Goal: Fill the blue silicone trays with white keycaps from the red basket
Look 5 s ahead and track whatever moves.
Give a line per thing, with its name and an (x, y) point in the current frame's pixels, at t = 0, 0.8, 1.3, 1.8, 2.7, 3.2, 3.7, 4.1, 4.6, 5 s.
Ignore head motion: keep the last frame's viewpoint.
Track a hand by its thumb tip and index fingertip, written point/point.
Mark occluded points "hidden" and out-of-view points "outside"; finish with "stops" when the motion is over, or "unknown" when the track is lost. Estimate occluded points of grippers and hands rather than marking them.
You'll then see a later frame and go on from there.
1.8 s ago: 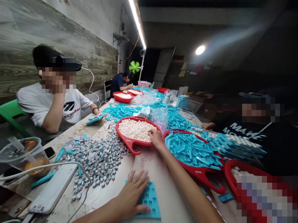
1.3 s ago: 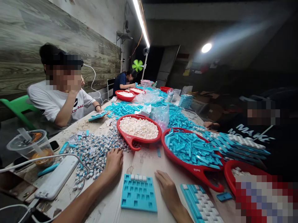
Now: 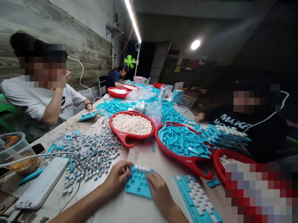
left hand: (130, 171)/(132, 168) (127, 173)/(131, 173) (128, 174)/(130, 174) (127, 173)/(129, 172) (129, 171)/(130, 172) (128, 169)/(130, 167) (131, 171)/(132, 170) (130, 170)/(132, 170) (129, 167)/(133, 164) (130, 168)/(134, 166)
right hand: (149, 177)/(144, 178) (145, 182)/(140, 182) (145, 184)/(141, 186) (145, 182)/(142, 184) (145, 182)/(142, 184) (145, 180)/(142, 181) (136, 168)/(134, 169) (135, 171)/(131, 171) (131, 172)/(128, 173) (131, 172)/(128, 177)

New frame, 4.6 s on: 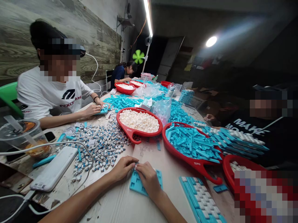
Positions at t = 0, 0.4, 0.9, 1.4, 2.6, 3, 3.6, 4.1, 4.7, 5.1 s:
blue silicone tray, partly filled: (146, 182) (146, 182) (146, 180) (145, 180) (141, 174) (143, 173) (144, 172) (149, 178) (150, 180) (152, 182)
left hand: (135, 163)/(139, 161) (136, 165)/(140, 163) (137, 165)/(140, 166) (136, 166)/(139, 166) (138, 166)/(139, 161) (138, 168)/(139, 162) (138, 176)/(140, 165) (142, 188)/(145, 173) (141, 195)/(145, 172) (143, 189)/(146, 175)
right hand: (138, 168)/(134, 170) (137, 168)/(135, 174) (137, 169)/(134, 175) (137, 170)/(134, 176) (135, 183)/(140, 160) (135, 177)/(141, 164) (138, 181)/(147, 164) (140, 186)/(147, 176) (142, 186)/(148, 177) (142, 184)/(145, 175)

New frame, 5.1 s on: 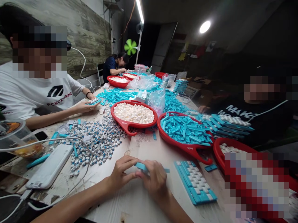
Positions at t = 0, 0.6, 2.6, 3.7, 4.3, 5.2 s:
blue silicone tray, partly filled: (149, 168) (144, 167) (141, 169) (139, 166) (136, 183) (139, 181)
left hand: (141, 175)/(143, 163) (137, 161)/(135, 163) unknown
right hand: (139, 171)/(141, 163) (146, 157)/(146, 148) (144, 168)/(142, 171) (139, 172)/(140, 172) (135, 209)/(136, 209) (139, 195)/(140, 196)

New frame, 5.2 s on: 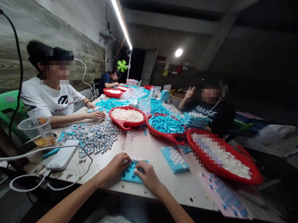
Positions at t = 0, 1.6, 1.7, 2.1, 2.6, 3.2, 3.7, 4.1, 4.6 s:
blue silicone tray, partly filled: (135, 171) hidden (138, 158) (138, 158) (138, 158) (138, 161) (136, 162) (137, 164) (136, 161)

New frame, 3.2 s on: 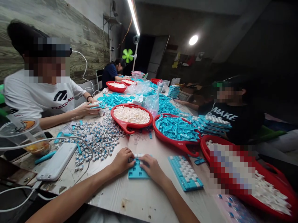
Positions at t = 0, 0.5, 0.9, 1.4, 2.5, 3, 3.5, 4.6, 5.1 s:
left hand: (134, 162)/(134, 161) (133, 163)/(132, 162) (133, 165)/(132, 164) (132, 174)/(134, 158) (134, 178)/(136, 159) (134, 178)/(136, 159) (135, 170)/(136, 160) (135, 163)/(136, 160) (137, 161)/(137, 159)

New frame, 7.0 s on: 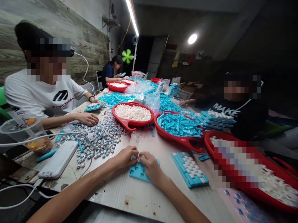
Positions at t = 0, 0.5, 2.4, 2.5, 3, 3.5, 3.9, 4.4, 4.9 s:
blue silicone tray, partly filled: (144, 170) (144, 169) (145, 160) (146, 161) (144, 160) (144, 160) (143, 160) (140, 160) (140, 162)
right hand: (144, 160)/(137, 161) (144, 156)/(142, 154) (141, 154)/(147, 146) (140, 154)/(144, 149) (138, 156)/(141, 151) (137, 154)/(139, 149) (139, 149)/(140, 146) (138, 119)/(137, 118) (152, 150)/(150, 149)

